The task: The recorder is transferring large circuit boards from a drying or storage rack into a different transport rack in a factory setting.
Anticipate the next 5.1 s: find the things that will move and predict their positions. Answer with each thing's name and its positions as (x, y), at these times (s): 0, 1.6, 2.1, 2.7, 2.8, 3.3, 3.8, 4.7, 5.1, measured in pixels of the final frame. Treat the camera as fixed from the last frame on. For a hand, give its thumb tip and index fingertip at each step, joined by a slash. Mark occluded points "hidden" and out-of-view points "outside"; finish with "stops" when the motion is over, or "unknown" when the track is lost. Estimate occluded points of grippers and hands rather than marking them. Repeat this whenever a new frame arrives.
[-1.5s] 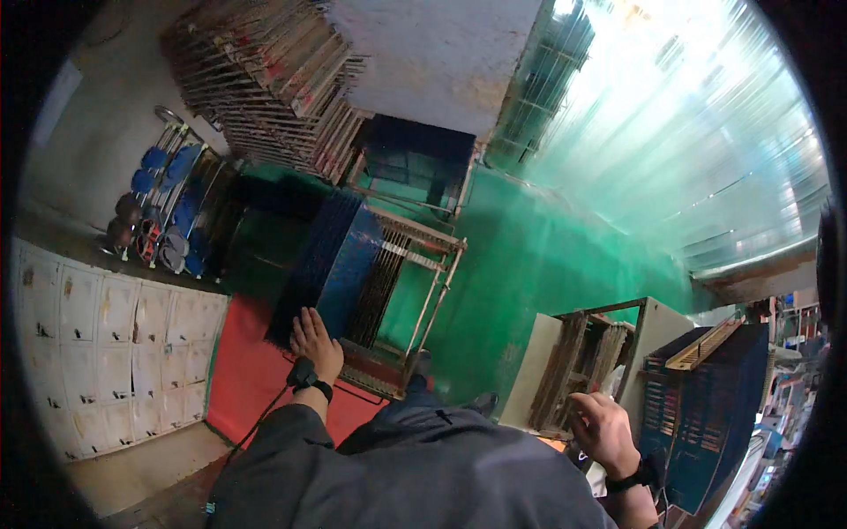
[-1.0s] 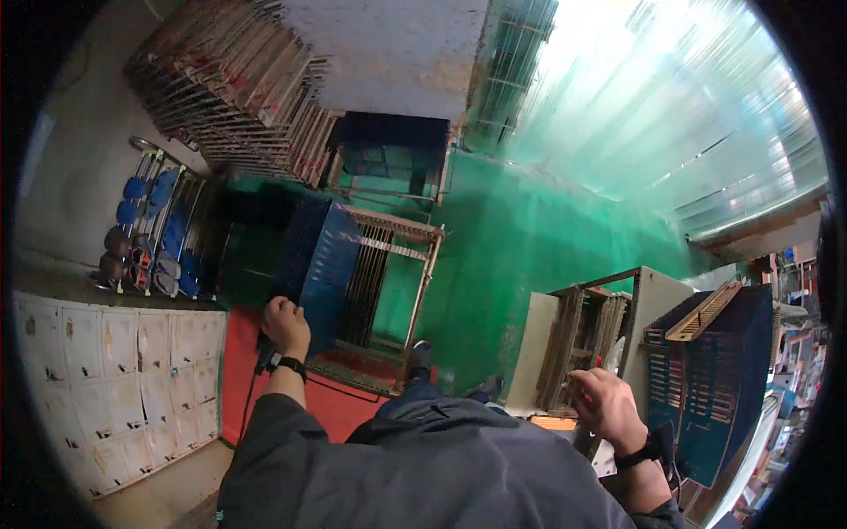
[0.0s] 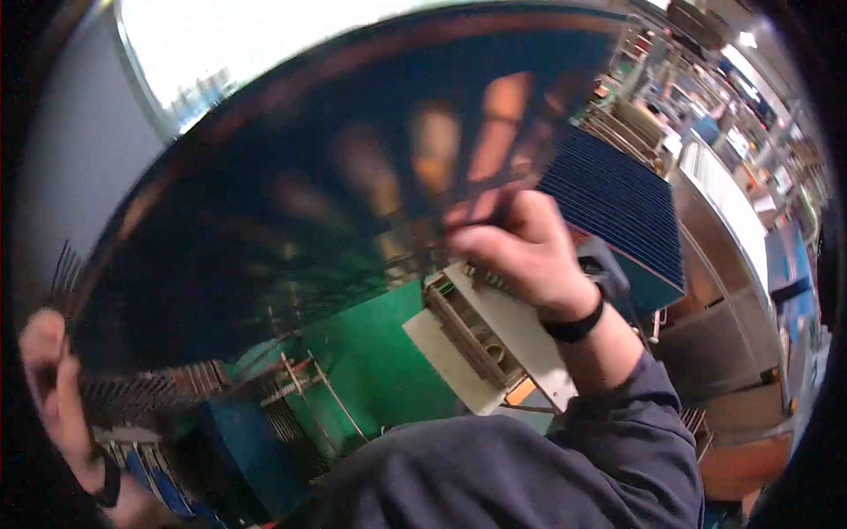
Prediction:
large blue circuit board: (324, 198) (609, 244) (609, 244) hidden hidden hidden hidden hidden hidden
metal rack full of blue circuit boards: (615, 218) (615, 218) (615, 218) (569, 260) (570, 258) (567, 270) (552, 260) (451, 176) (439, 160)
left hand: (57, 364)/(51, 337) (506, 99)/(514, 78) (521, 114)/(518, 103) (459, 143)/(463, 145) (471, 158)/(475, 158) (484, 160)/(489, 170) (471, 127)/(464, 135) (382, 74)/(382, 77) (364, 86)/(365, 90)
right hand: (459, 243)/(463, 211) (758, 264)/(758, 230) (640, 281)/(662, 235) (624, 295)/(640, 248) (628, 294)/(653, 255) (611, 330)/(617, 335) (606, 336)/(597, 352) (519, 107)/(514, 111) (497, 99)/(493, 99)

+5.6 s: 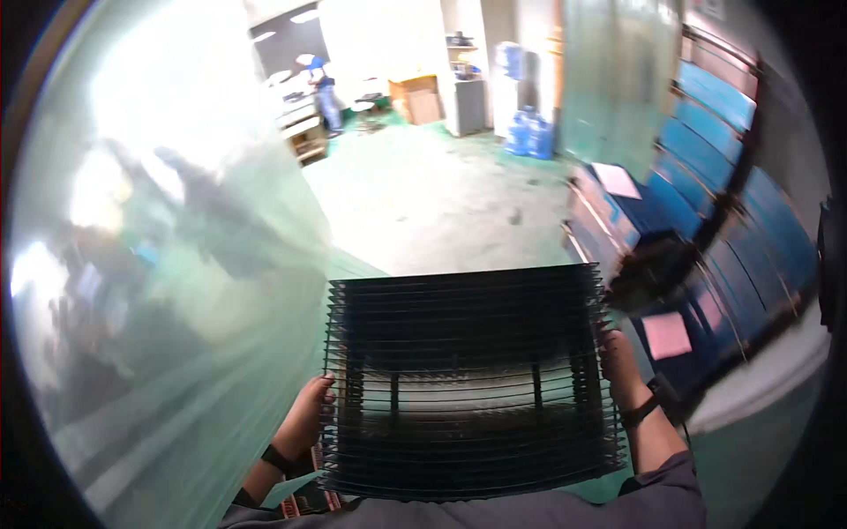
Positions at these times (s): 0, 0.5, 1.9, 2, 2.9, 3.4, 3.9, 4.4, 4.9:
metal rack full of blue circuit boards: (467, 381) (409, 290) (307, 146) (304, 146) (244, 166) (247, 208) stops
left hand: (329, 381)/(333, 387) (300, 315)/(301, 318) (268, 163)/(270, 165) (266, 164)/(268, 166) (217, 187)/(220, 188) (227, 221)/(229, 228) (226, 225)/(225, 231) (247, 198)/(250, 206) (264, 191)/(265, 201)
right hand: (605, 329)/(603, 350) (514, 237)/(519, 252) (353, 126)/(353, 131) (350, 127)/(349, 131) (271, 154)/(272, 154) (277, 197)/(276, 200) (273, 202)/(278, 202) (267, 179)/(267, 185) (266, 169)/(267, 170)

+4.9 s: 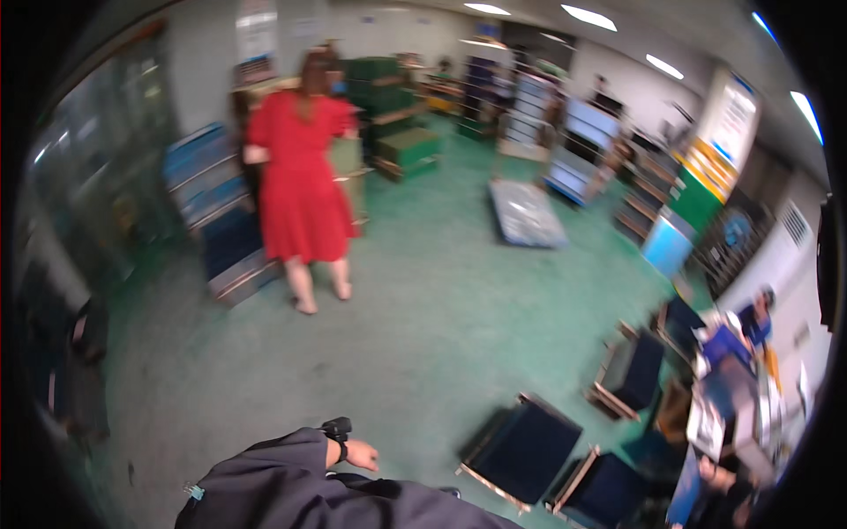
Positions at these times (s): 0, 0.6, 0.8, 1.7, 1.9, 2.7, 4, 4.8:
left hand: (377, 472)/(375, 461) (209, 508)/(205, 500) (196, 522)/(195, 521) (194, 426)/(194, 429) (172, 402)/(172, 409) (131, 342)/(132, 348) (143, 164)/(144, 158) (143, 155)/(141, 155)
right hand: outside (302, 450)/(298, 445) (265, 458)/(266, 456) (267, 304)/(272, 303) (262, 276)/(269, 275) (158, 241)/(161, 244) (173, 168)/(175, 169) (194, 149)/(198, 148)

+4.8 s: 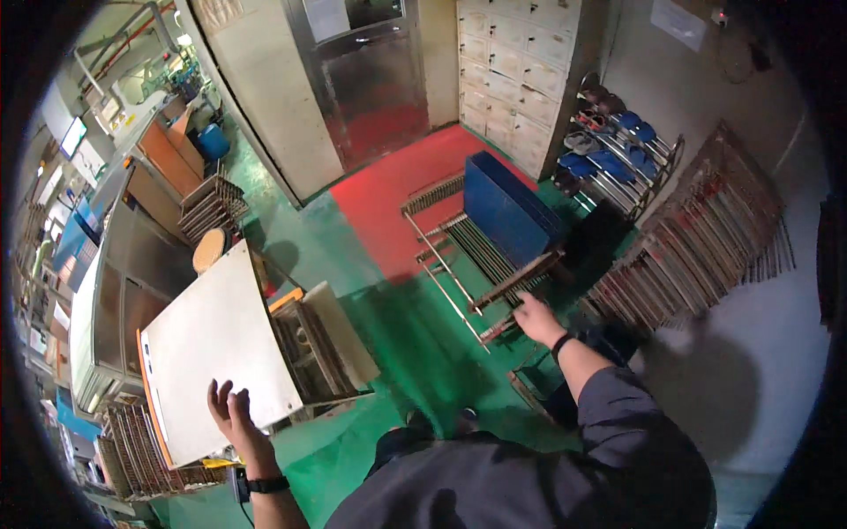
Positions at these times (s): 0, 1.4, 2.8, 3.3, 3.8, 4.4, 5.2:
metal rack partly filled with blue boards: (492, 231) (485, 247) (592, 204) (600, 216) stops
left hand: (231, 396)/(214, 382) (419, 186)/(417, 195) (608, 161)/(608, 163) (597, 162)/(603, 162) (534, 169)/(544, 176) (444, 204)/(453, 218) (499, 237)/(506, 241)
right hand: (517, 315)/(519, 299) (511, 317)/(518, 323) (564, 215)/(563, 221) (589, 121)/(592, 126) outside/(422, 3) (217, 76)/(208, 83) (422, 466)/(420, 465)

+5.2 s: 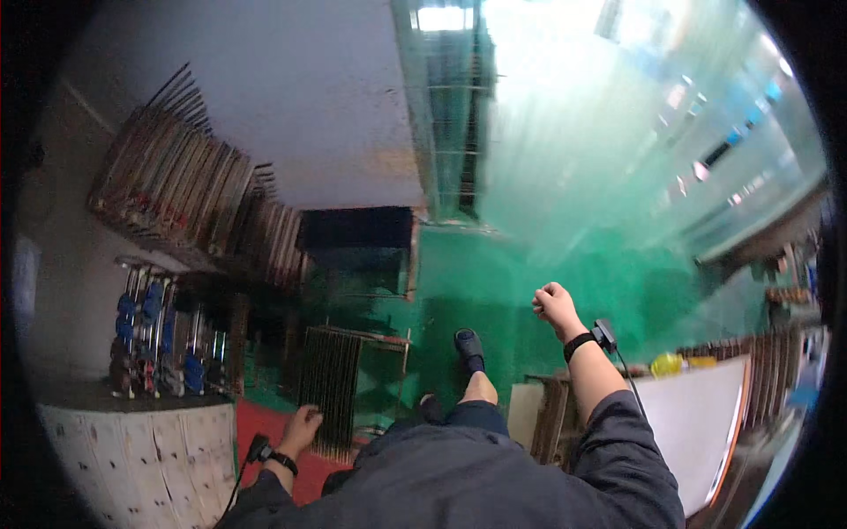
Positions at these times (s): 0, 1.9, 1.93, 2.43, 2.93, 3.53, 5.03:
metal rack half filled with dark blue boards: (357, 249) (437, 229) (444, 228) (361, 185) (442, 208) (533, 288) hidden
left hand: (320, 418)/(317, 409) (380, 473)/(381, 474) (378, 472)/(378, 473) (327, 287)/(331, 286) (344, 186)/(359, 185) (418, 222)/(432, 233) (247, 345)/(254, 348)
right hand: (537, 293)/(537, 296) (454, 228)/(453, 226) (454, 229)/(452, 227) (454, 178)/(449, 174) (544, 273)/(542, 266) (672, 380)/(673, 376) (337, 163)/(336, 162)

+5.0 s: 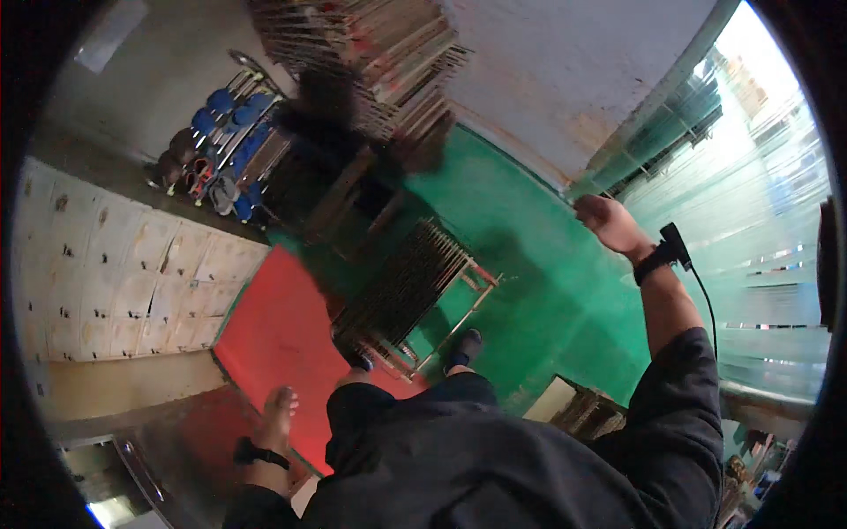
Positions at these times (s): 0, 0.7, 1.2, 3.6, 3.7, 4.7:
metal rack half filled with dark blue boards: hidden hidden hidden outside outside (769, 397)
left hand: (287, 391)/(295, 392) (286, 390)/(289, 389) (328, 303)/(336, 307) (488, 277)/(494, 269) (495, 290)/(502, 283) (740, 496)/(743, 482)
right hand: (585, 218)/(580, 208) (591, 141)/(590, 138) (500, 177)/(503, 171) (488, 463)/(490, 463) (478, 475)/(479, 476) outside

